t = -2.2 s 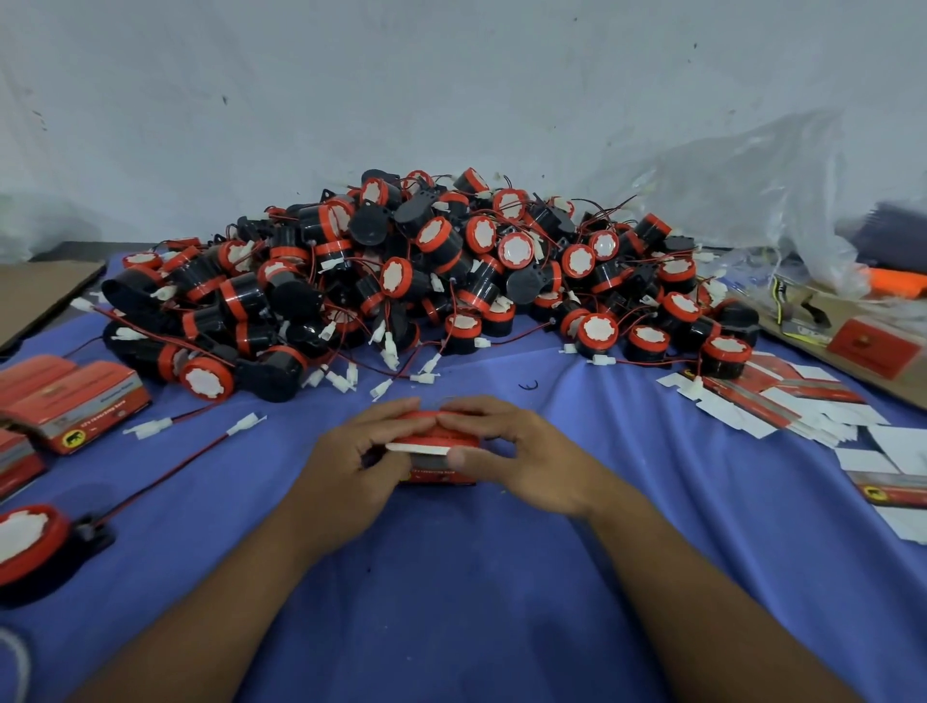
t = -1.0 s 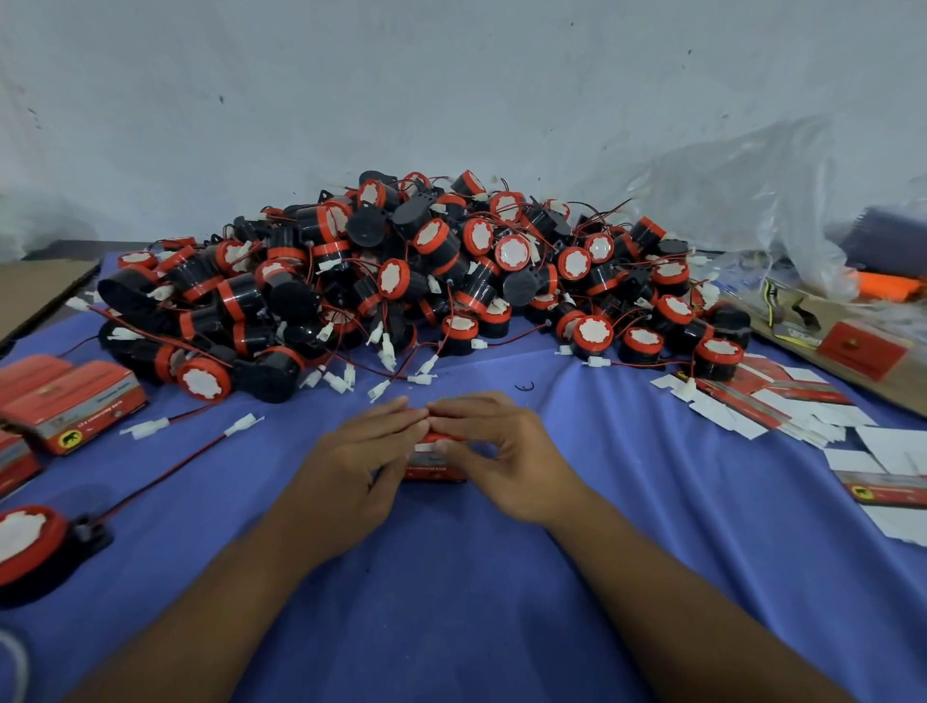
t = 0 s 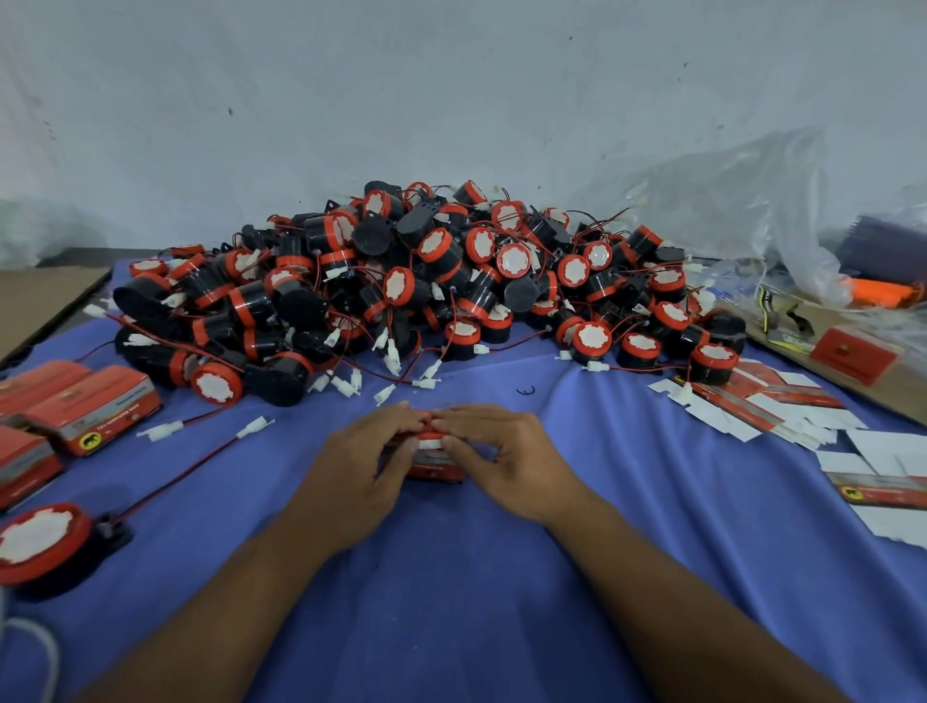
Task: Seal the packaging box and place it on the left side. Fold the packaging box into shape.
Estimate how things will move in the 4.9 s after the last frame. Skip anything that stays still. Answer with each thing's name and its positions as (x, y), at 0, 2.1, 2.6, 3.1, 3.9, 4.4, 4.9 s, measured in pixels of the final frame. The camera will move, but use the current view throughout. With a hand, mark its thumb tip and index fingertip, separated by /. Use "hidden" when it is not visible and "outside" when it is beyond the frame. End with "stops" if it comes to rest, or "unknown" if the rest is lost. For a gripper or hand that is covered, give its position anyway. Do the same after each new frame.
red cardboard packaging box: (432, 451) (231, 394) (224, 411) (226, 419) stops
red and white packaging box: hidden hidden hidden hidden hidden (600, 491) (467, 451)
black and red wired headlamp: (713, 362) (713, 362) (713, 362) (713, 362) (636, 359) (634, 367) (634, 367)
stack of flat box blanks: (879, 487) hidden (907, 482) (795, 458) (677, 474) (723, 463) (723, 463)
small pile of flat box blanks: (760, 403) (760, 403) (760, 403) (716, 378) (625, 384) (641, 393) (641, 393)
left hand: (413, 440)/(427, 416) (282, 446)/(267, 407) (331, 425)/(318, 403) (340, 425)/(321, 409) (350, 432)/(346, 430) (343, 448)/(354, 432) (453, 447)/(449, 433)

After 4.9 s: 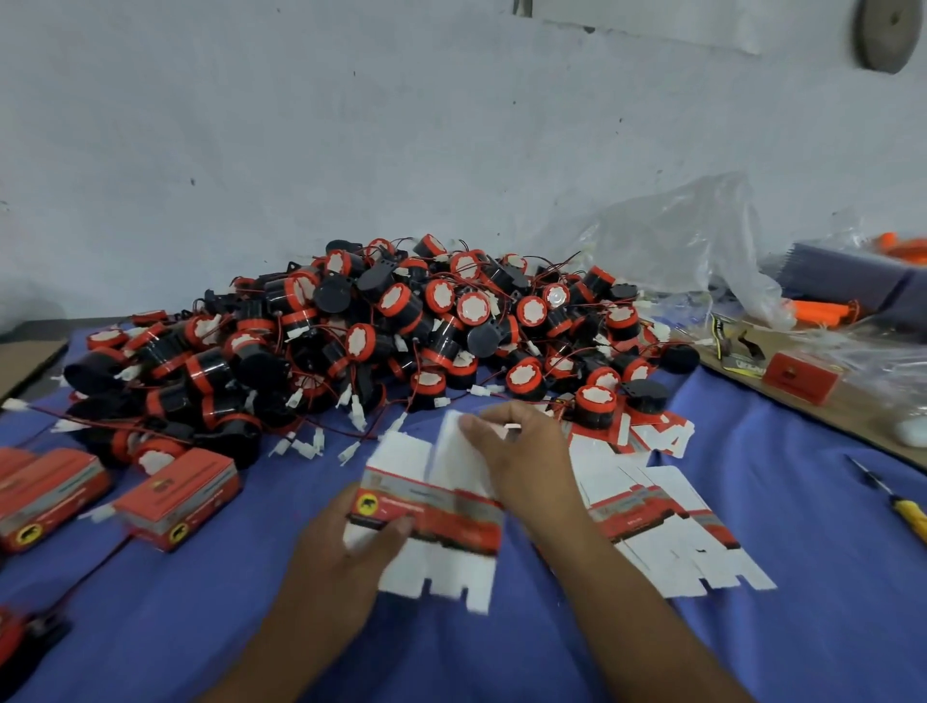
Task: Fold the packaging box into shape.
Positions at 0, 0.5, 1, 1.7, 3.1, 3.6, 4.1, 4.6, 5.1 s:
red and white packaging box: (427, 510) (396, 500) (365, 493) (378, 495) (372, 491) (365, 471) (396, 480) (358, 484) (385, 485)
left hand: (411, 508)/(408, 493) (422, 538)/(365, 429) (332, 544)/(395, 496) (370, 504)/(406, 492) (362, 450)/(372, 450) (333, 450)/(374, 457) (398, 476)/(382, 450) (354, 454)/(353, 416) (338, 433)/(374, 435)
right hand: (462, 412)/(473, 423) (389, 467)/(367, 473) (344, 574)/(368, 436) (361, 528)/(378, 438) (387, 490)/(384, 436) (394, 484)/(379, 419) (401, 455)/(394, 438) (379, 500)/(371, 448) (396, 457)/(391, 433)

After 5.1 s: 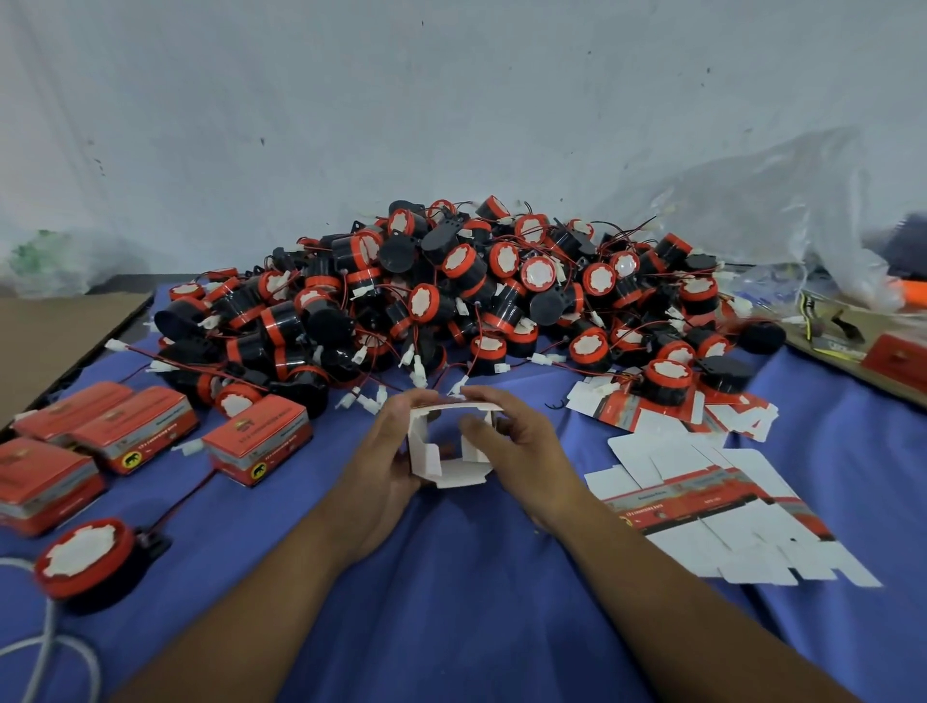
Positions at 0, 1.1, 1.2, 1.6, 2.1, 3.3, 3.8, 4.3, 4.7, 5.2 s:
red and white packaging box: (452, 442) (455, 413) (457, 413) (443, 426) (443, 425) (444, 430) (451, 417) (458, 432) (453, 428) (453, 440)
left hand: (411, 386)/(442, 392) (448, 425)/(429, 385) (468, 437)/(434, 395) (471, 460)/(454, 377) (468, 459)/(438, 380) (478, 459)/(434, 385) (450, 462)/(445, 376) (458, 470)/(410, 404) (420, 426)/(424, 395) (425, 427)/(418, 420)
right hand: (463, 416)/(458, 392) (489, 379)/(452, 377) (479, 382)/(481, 358) (450, 409)/(458, 360) (470, 399)/(455, 370) (445, 422)/(460, 351) (454, 461)/(466, 353) (461, 469)/(464, 409) (463, 427)/(462, 393) (475, 413)/(466, 369)

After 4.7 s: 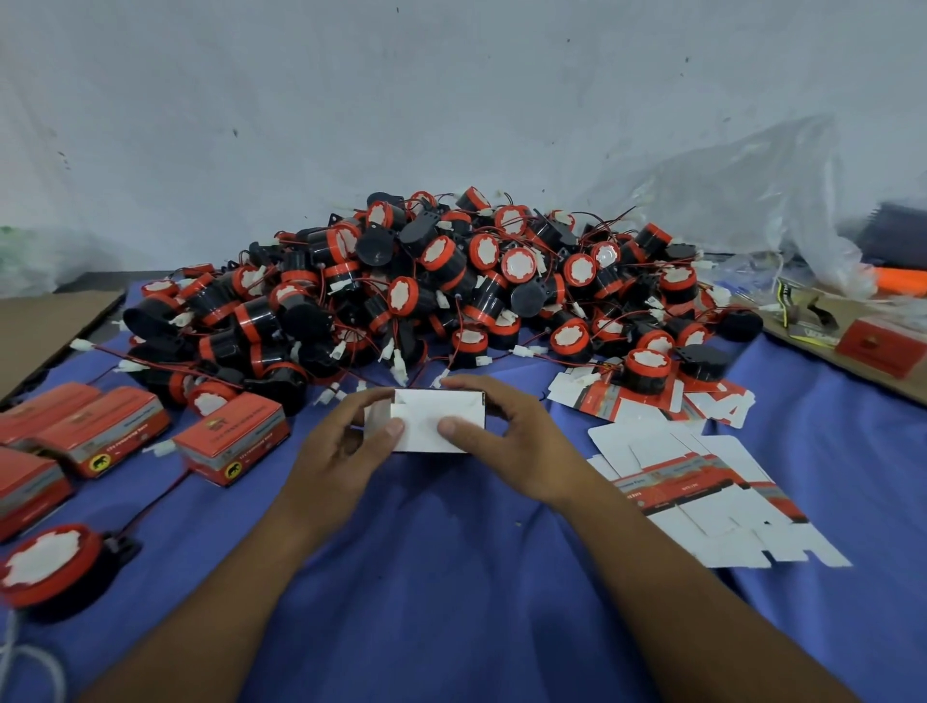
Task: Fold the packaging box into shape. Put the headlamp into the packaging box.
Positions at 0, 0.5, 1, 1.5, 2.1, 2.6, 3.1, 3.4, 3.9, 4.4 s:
red and white packaging box: (430, 422) (430, 434) (421, 426) (436, 417) (442, 439) (440, 439) (437, 438) (436, 442) (437, 450) (437, 484)
black and red wired headlamp: (647, 370) (647, 370) (647, 370) (647, 370) (647, 370) (626, 371) (543, 343) (462, 394) (444, 430) (441, 462)
left hand: (396, 421)/(400, 390) (401, 421)/(395, 415) (382, 419)/(384, 412) (417, 451)/(397, 392) (431, 474)/(404, 441) (431, 472)/(411, 423) (425, 473)/(404, 416) (427, 477)/(408, 418) (405, 433)/(423, 443) (437, 454)/(444, 475)
right hand: (440, 421)/(440, 387) (451, 406)/(443, 362) (451, 409)/(422, 374) (458, 443)/(453, 391) (490, 394)/(486, 395) (610, 381)/(633, 354) (537, 356)/(549, 326) (467, 421)/(458, 385) (448, 429)/(440, 429) (426, 422)/(419, 370)

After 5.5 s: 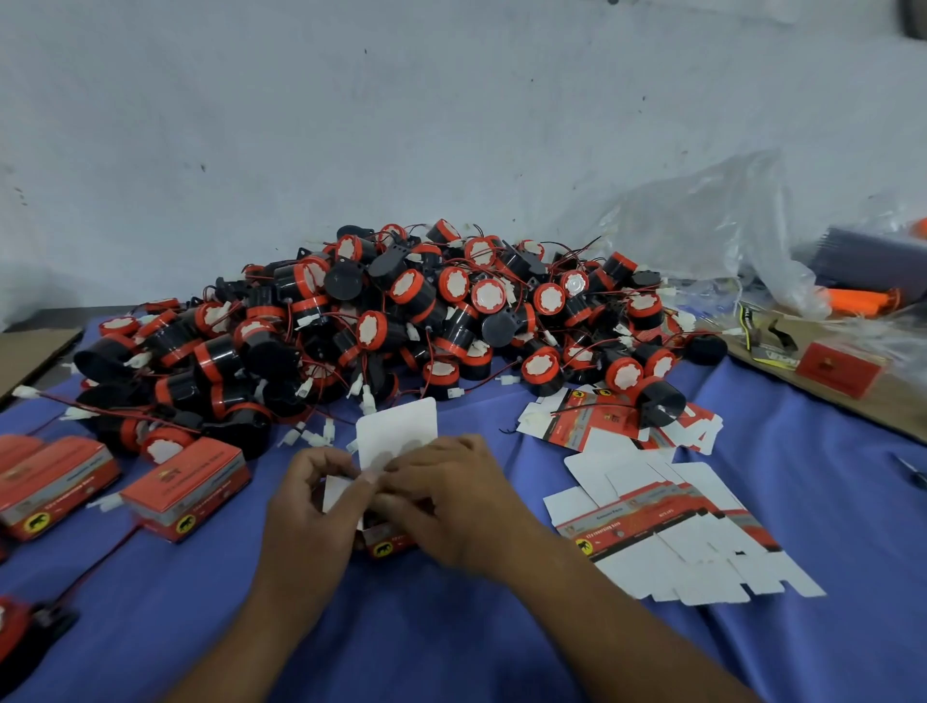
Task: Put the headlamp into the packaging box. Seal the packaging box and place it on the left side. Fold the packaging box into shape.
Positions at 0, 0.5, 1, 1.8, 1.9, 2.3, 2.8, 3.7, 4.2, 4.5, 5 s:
red and white packaging box: (391, 510) (409, 487) (409, 488) (384, 497) (373, 500) (339, 502) (333, 497) (290, 448) (112, 430) (101, 479) (101, 479)
red and white packaging box: hidden hidden hidden hidden hidden (639, 518) (639, 518) (639, 518) (625, 532) (616, 542) (466, 477)
left hand: (371, 470)/(358, 468) (392, 490)/(387, 447) (379, 487)/(385, 464) (394, 488)/(398, 450) (392, 486)/(398, 450) (382, 484)/(395, 454) (393, 508)/(406, 456) (348, 487)/(358, 456) (181, 504)/(149, 428) (351, 478)/(352, 436) (326, 489)/(298, 443)
right hand: (379, 489)/(376, 494) (395, 516)/(385, 504) (452, 419)/(448, 436) (412, 491)/(395, 454) (412, 486)/(398, 450) (409, 473)/(394, 448) (402, 497)/(387, 442) (434, 481)/(429, 418) (588, 522)/(576, 468) (608, 507)/(610, 461) (498, 442)/(502, 435)

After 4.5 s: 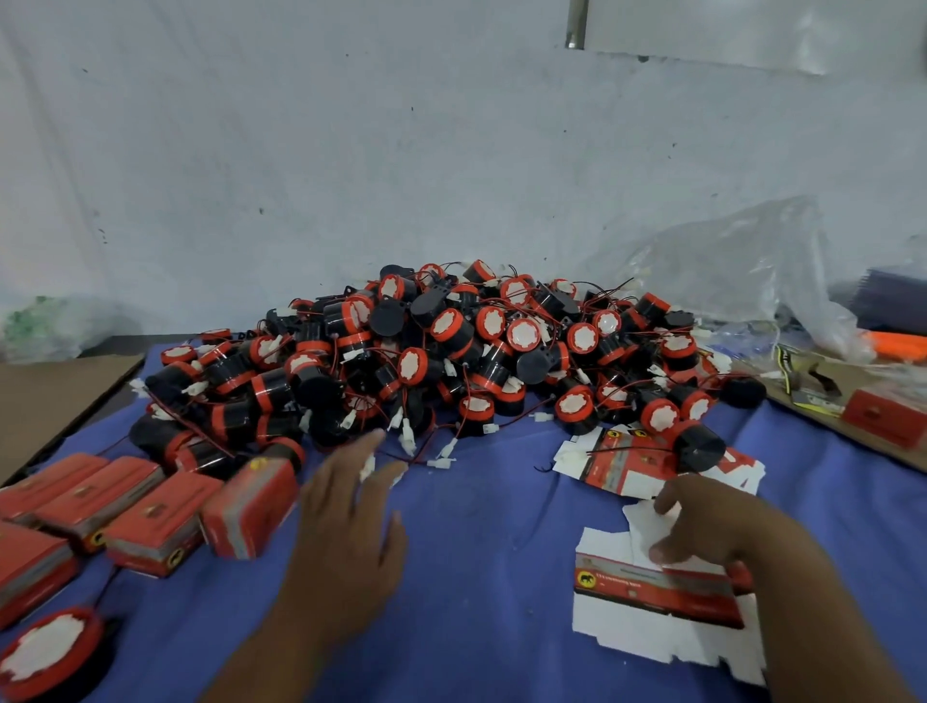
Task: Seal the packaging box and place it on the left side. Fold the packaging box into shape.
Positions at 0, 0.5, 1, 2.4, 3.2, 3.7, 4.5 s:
red and white packaging box: (659, 590) (511, 517) (464, 495) (441, 535) (426, 522) (445, 508) (447, 511)
left hand: (398, 511)/(398, 469) (369, 520)/(343, 473) (452, 503)/(476, 501) (451, 525)/(457, 492) (411, 507)/(413, 466) (478, 540)/(431, 453) (470, 558)/(414, 448)
right hand: (647, 553)/(648, 505) (537, 481)/(541, 474) (492, 484)/(505, 512) (450, 515)/(452, 511) (451, 480)/(426, 464) (473, 458)/(449, 472) (457, 477)/(439, 442)

